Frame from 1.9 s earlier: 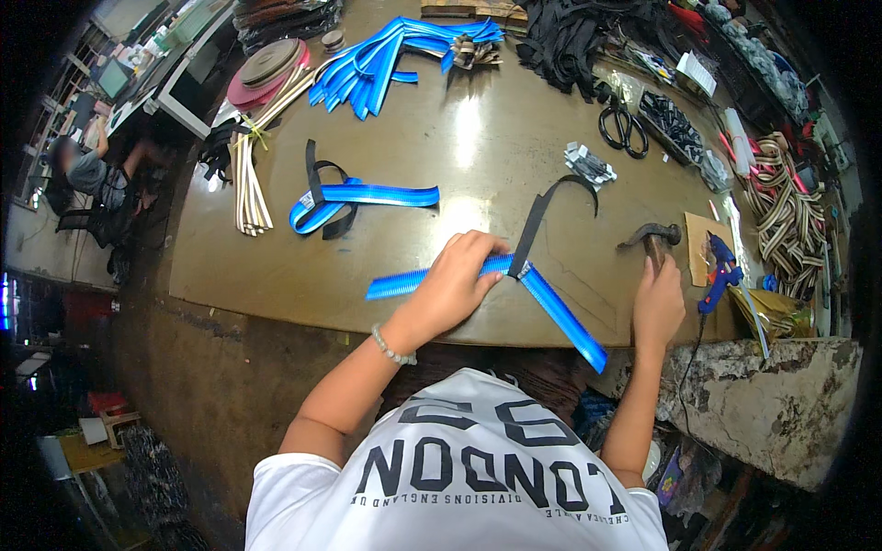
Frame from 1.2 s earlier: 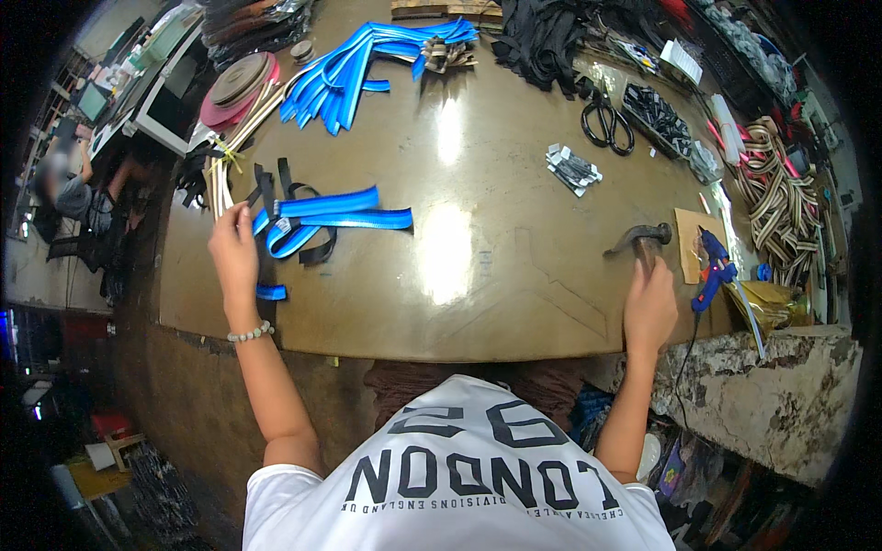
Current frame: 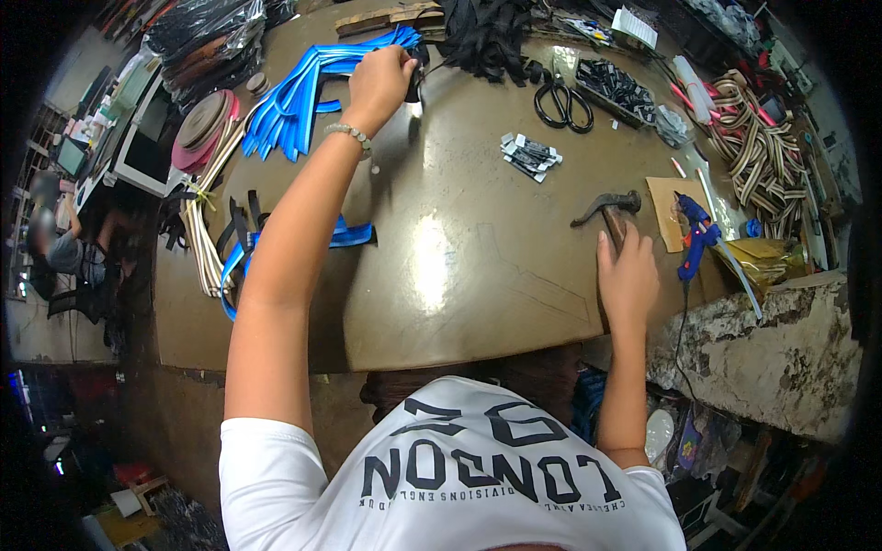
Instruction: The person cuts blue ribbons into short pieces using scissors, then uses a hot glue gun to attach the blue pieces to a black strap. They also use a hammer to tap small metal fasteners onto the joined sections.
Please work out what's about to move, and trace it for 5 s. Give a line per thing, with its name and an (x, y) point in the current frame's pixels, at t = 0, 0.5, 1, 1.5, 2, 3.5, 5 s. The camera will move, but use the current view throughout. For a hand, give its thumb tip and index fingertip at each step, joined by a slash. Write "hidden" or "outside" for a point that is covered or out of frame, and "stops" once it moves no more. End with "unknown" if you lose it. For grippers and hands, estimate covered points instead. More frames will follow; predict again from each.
long black strap: (416, 76) (466, 186) (443, 219) (437, 229) stops
blue hot glue gun: (699, 230) (699, 230) (699, 230) (699, 230) (704, 220) (694, 209) (674, 219)
left hand: (416, 62)/(404, 64) (449, 215)/(440, 215) (448, 341)/(441, 344) (449, 337)/(448, 310) (451, 344)/(448, 299) (457, 349)/(447, 299) (453, 345)/(444, 292)
right hand: (611, 237)/(631, 226) (471, 216)/(452, 220) (440, 131)/(441, 132) (485, 174)/(501, 141) (693, 223)/(717, 222) (682, 200)/(691, 212) (450, 250)/(452, 239)

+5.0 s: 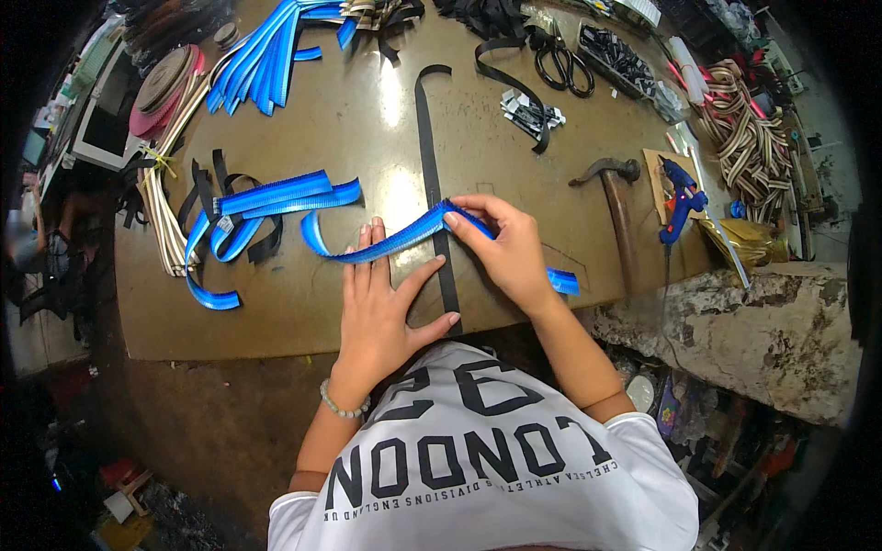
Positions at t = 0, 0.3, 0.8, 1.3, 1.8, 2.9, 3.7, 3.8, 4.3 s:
blue hot glue gun: (685, 196) (685, 196) (685, 196) (685, 196) (525, 189) (699, 217) (713, 222) stops
left hand: (448, 315)/(438, 258) (447, 316)/(439, 258) (447, 313)/(454, 273) (419, 257)/(426, 227) (421, 254)/(423, 228) (400, 255)/(383, 240) (342, 293)/(327, 282) (341, 286)/(322, 271) (352, 285)/(342, 290)
right hand: (448, 212)/(448, 199) (447, 215)/(446, 202) (450, 231)/(443, 210) (679, 211)/(687, 227) (513, 209)/(533, 161) (681, 232)/(682, 252) (613, 59)/(617, 56) (610, 60)/(616, 56) (641, 34)/(641, 37)

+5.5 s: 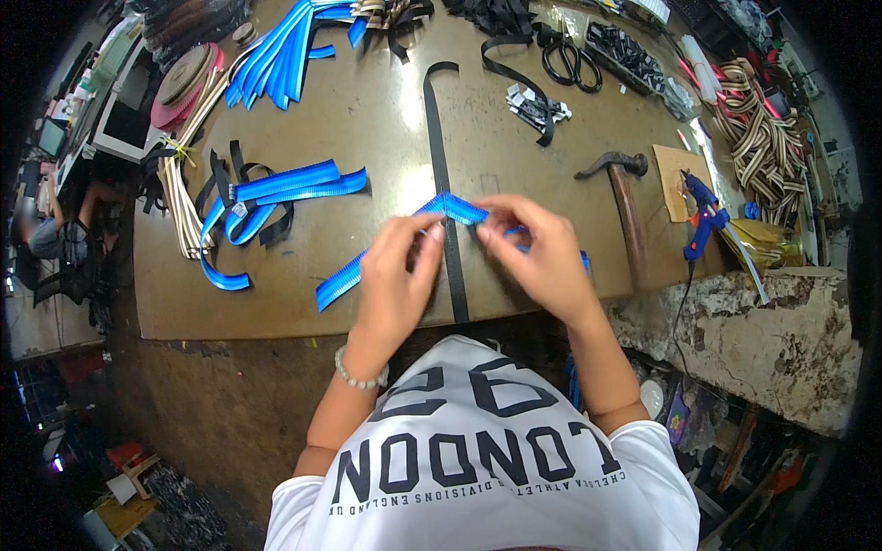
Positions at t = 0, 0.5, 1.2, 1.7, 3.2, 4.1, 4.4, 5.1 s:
left hand: (437, 236)/(431, 225) (439, 343)/(460, 289) (444, 251)/(438, 216) (439, 241)/(434, 226) (446, 222)/(433, 216) (454, 220)/(432, 211) (455, 216)/(431, 205) (446, 217)/(442, 195)
right hand: (484, 234)/(479, 212) (464, 210)/(462, 202) (462, 209)/(466, 191) (460, 214)/(464, 199) (464, 214)/(467, 197) (443, 182)/(436, 176) (449, 180)/(437, 176) (492, 233)/(465, 210)

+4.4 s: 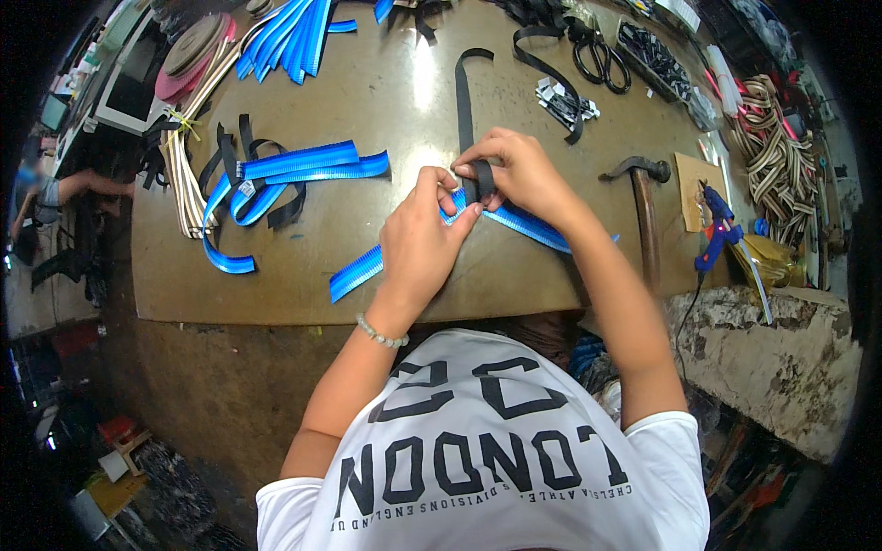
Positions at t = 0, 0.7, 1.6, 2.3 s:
wooden-handled hammer: (644, 200) (644, 200) (537, 196) (665, 214)
long black strap: (467, 157) (465, 162) (462, 167) (506, 164)
V-shaped blue ribbon: (469, 202) (473, 203) (467, 201) (479, 182)
left hand: (476, 208)/(452, 194) (467, 208)/(464, 185) (416, 207)/(424, 189) (468, 208)/(480, 212)
right hand: (471, 169)/(459, 164) (512, 227)/(487, 202) (508, 233)/(530, 233) (590, 217)/(588, 204)

